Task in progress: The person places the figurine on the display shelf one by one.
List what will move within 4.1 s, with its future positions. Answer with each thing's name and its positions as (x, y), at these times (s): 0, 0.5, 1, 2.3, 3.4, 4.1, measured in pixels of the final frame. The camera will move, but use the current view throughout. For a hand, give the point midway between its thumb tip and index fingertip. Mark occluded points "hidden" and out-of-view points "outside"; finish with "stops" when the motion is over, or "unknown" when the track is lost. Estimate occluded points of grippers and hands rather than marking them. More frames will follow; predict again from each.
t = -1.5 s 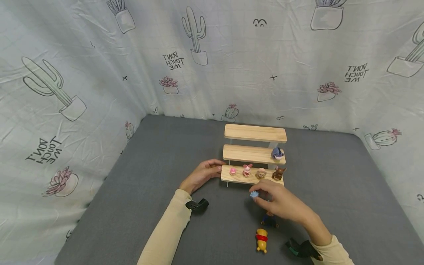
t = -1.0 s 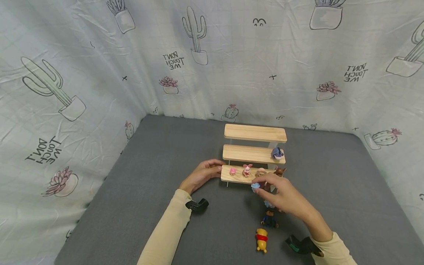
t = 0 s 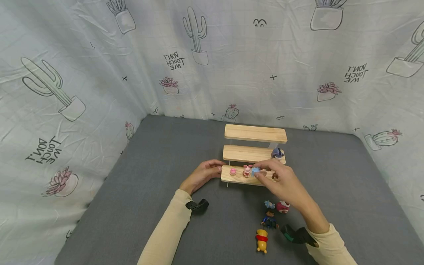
small light blue figurine: (255, 172) (258, 162) (261, 156) (263, 150) stops
right hand: (254, 173) (256, 165) (260, 157) (262, 151) (261, 154) (262, 155)

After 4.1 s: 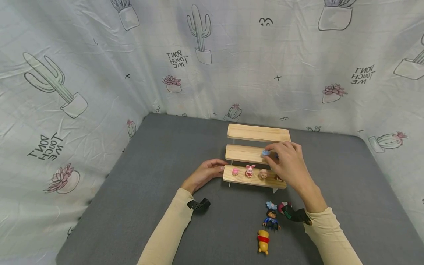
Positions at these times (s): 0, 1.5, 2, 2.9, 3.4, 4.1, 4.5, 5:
right hand: (264, 155) (263, 155) (263, 157) (263, 156) (263, 155) (264, 154) (268, 155) (274, 163)

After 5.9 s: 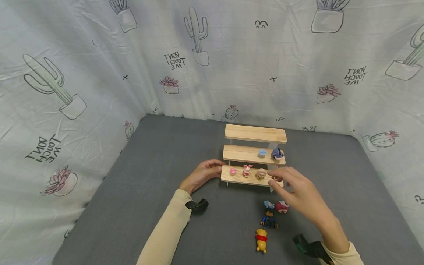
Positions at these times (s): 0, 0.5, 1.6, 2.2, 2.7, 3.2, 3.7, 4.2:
right hand: (269, 181) (267, 188) (264, 202) (266, 204) (265, 205) (265, 205) (263, 207) (262, 207)

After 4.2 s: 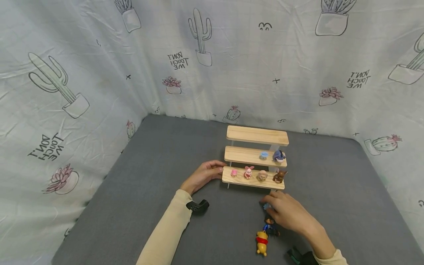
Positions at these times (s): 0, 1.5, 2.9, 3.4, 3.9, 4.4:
small light blue figurine: (266, 206) (261, 195) (262, 163) (258, 155) (254, 148) (250, 141)
right hand: (263, 209) (259, 197) (262, 164) (257, 155) (254, 149) (249, 141)

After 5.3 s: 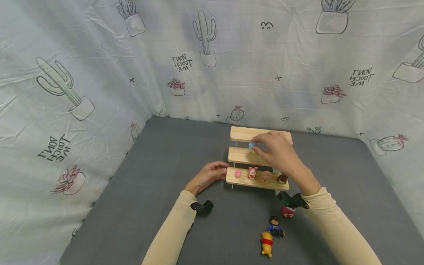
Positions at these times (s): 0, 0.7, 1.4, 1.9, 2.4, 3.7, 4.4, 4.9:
small light blue figurine: (252, 145) (251, 151) stops
right hand: (251, 147) (248, 153) (247, 155) (247, 156) (247, 156) (248, 152) (268, 159) (280, 168)

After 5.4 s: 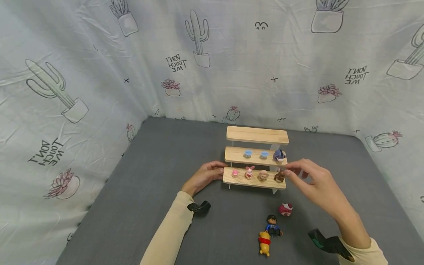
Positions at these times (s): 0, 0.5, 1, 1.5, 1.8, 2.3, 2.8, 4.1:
right hand: (285, 173) (287, 181) (289, 189) (288, 195) (287, 197) (286, 201) (281, 207) (281, 211)

